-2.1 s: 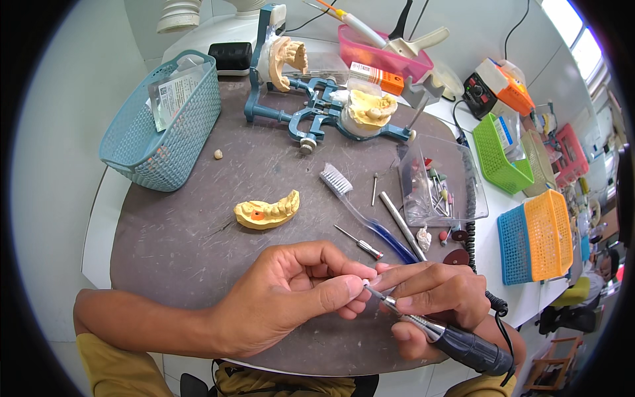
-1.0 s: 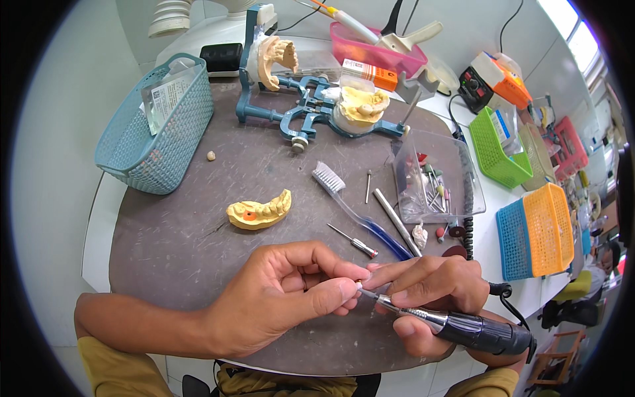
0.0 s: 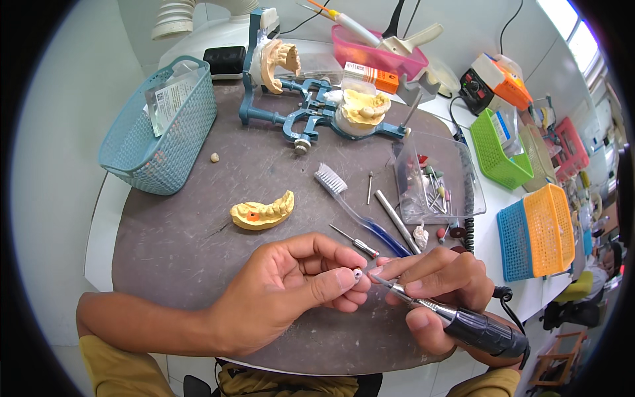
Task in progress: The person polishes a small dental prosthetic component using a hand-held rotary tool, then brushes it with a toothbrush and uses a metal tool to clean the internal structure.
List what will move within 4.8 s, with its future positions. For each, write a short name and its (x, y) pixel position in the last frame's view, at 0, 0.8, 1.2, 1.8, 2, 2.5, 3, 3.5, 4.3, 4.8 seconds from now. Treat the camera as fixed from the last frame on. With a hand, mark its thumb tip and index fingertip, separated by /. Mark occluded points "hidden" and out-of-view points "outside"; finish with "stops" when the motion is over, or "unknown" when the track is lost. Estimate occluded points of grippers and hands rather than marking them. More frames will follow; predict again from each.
black and silver rotary handpiece: (462, 324) (450, 334) (450, 332) (434, 351) (435, 349) (434, 349) (440, 344) stops
right hand: (408, 325)/(418, 285) (386, 324)/(399, 291) (386, 321)/(401, 287) (374, 334)/(393, 313) (374, 329)/(395, 307) (375, 331)/(396, 303) (383, 327)/(400, 299) (380, 328)/(396, 301) stops

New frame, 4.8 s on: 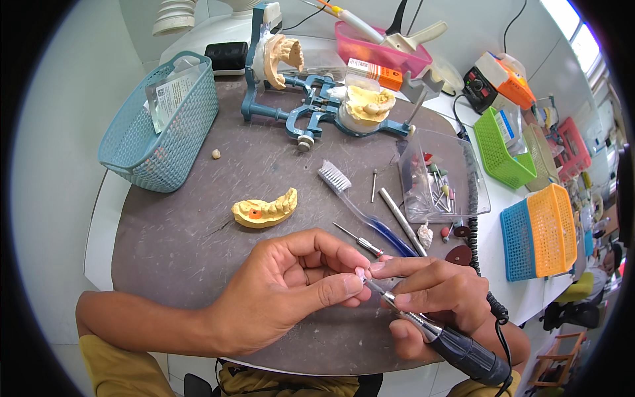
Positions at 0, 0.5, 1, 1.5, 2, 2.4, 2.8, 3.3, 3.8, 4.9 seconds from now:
black and silver rotary handpiece: (446, 341) (445, 343) (443, 345) (442, 344) (438, 359) (437, 355) (438, 352) (483, 323) outside outside
small dental implant crown: (361, 273) (361, 272) (360, 273) (360, 273) (363, 271) (364, 270) (360, 273) (355, 278) (314, 345) (306, 355)
left hand: (353, 284)/(357, 263) (352, 276)/(362, 256) (354, 278)/(361, 258) (352, 278)/(361, 257) (351, 278)/(353, 257) (350, 276)/(355, 260) (356, 284)/(367, 262) (348, 291)/(354, 263) (310, 353)/(309, 336) (302, 364)/(294, 350)
right hand: (385, 328)/(400, 301) (387, 325)/(404, 295) (377, 325)/(397, 301) (380, 323)/(399, 297) (375, 334)/(391, 317) (375, 332)/(395, 311) (374, 333)/(399, 307) (433, 282)/(452, 256) (369, 383)/(391, 364) (296, 392)/(349, 389)

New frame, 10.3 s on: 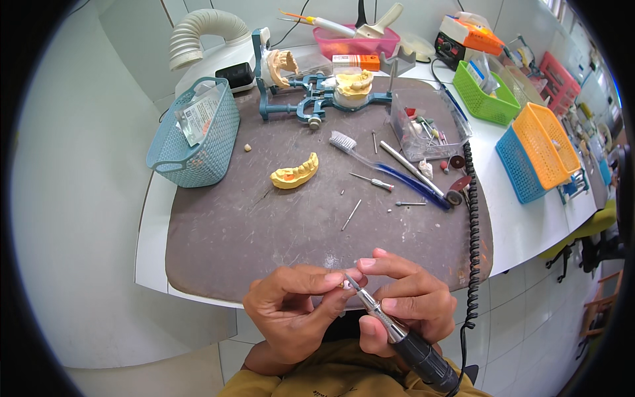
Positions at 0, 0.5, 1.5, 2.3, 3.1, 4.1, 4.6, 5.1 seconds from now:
black and silver rotary handpiece: (408, 344) (412, 346) (545, 173) (478, 154) (469, 158) stops
small dental implant crown: (346, 284) (345, 283) (338, 238) (324, 160) (333, 156) (348, 176) (357, 188) (356, 187)
blue and clear toothbrush: (384, 167) (384, 167) (384, 167) (384, 167) (366, 161) (384, 182) (384, 218) (377, 220)
left hand: (347, 291)/(332, 277) (346, 289)/(329, 274) (336, 247)/(338, 234) (324, 167)/(325, 159) (334, 164)/(334, 157) (353, 189)/(354, 185) (352, 203)/(353, 186) (349, 195)/(352, 184)
right hand: (347, 320)/(386, 302) (353, 318)/(389, 301) (521, 181)/(526, 187) (475, 164)/(484, 142) (390, 161)/(387, 152) (379, 196)/(368, 171) (371, 192)/(374, 181) (371, 192)/(376, 183)

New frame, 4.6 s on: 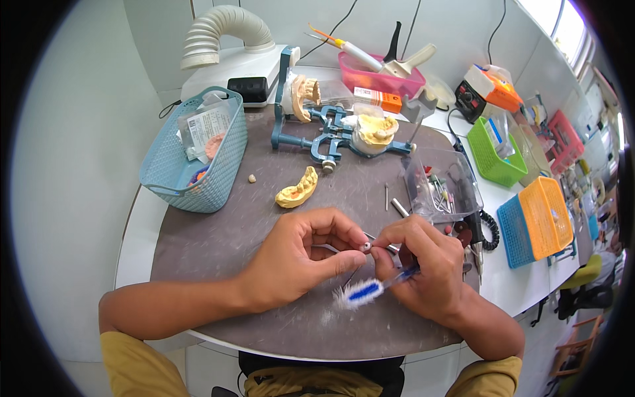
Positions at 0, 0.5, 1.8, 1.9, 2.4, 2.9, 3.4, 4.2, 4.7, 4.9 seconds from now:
small dental implant crown: (366, 247) (364, 244) (348, 223) (346, 224) (346, 223) (346, 223) (344, 222) stops
blue and clear toothbrush: (389, 282) (381, 281) (394, 234) (391, 229) (393, 231) (397, 237) (390, 234) (395, 239) (386, 235) (386, 236)
left hand: (359, 262)/(362, 244) (356, 252)/(360, 239) (341, 223)/(331, 191) (340, 224)/(331, 192) (340, 223)/(333, 192) (336, 223)/(333, 194) (335, 223)/(330, 190) (334, 222)/(328, 188) (337, 224)/(345, 210) (342, 227)/(349, 214)
right hand: (379, 252)/(385, 244) (378, 251)/(386, 245) (413, 250)/(400, 221) (412, 248)/(400, 217) (415, 255)/(395, 219) (421, 255)/(402, 215) (418, 254)/(397, 217) (415, 256)/(398, 218) (411, 253)/(391, 211) (410, 254)/(390, 212)

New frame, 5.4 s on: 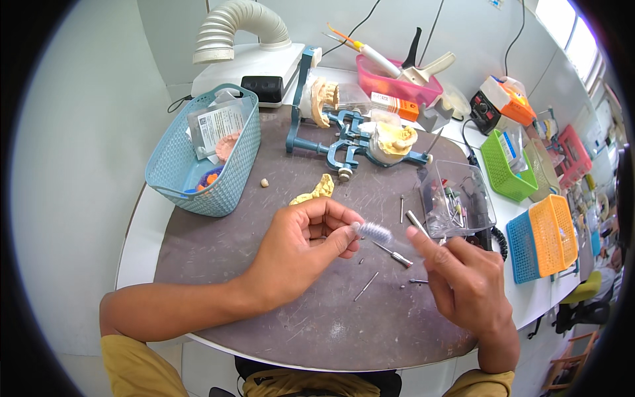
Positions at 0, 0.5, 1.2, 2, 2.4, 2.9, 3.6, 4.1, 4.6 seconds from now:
small dental implant crown: (355, 227) (358, 226) (361, 224) (359, 234) (362, 235) (361, 235) (359, 237) (380, 251) (403, 265)
blue and clear toothbrush: (405, 245) (400, 255) (424, 235) (412, 243) (407, 242) (410, 247) (410, 250) (412, 269) (440, 222)
left hand: (354, 235)/(357, 223) (358, 237)/(367, 223) (359, 233)/(368, 208) (355, 234)/(360, 210) (354, 233)/(360, 206) (353, 235)/(358, 211) (359, 242)/(360, 217) (383, 277)/(386, 247) (371, 258)/(385, 245)
right hand: (431, 267)/(415, 229) (420, 272)/(408, 233) (449, 253)/(437, 213) (434, 258)/(421, 223) (438, 260)/(422, 225) (429, 264)/(418, 227) (423, 269)/(416, 228) (405, 281)/(399, 260) (413, 261)/(399, 264)

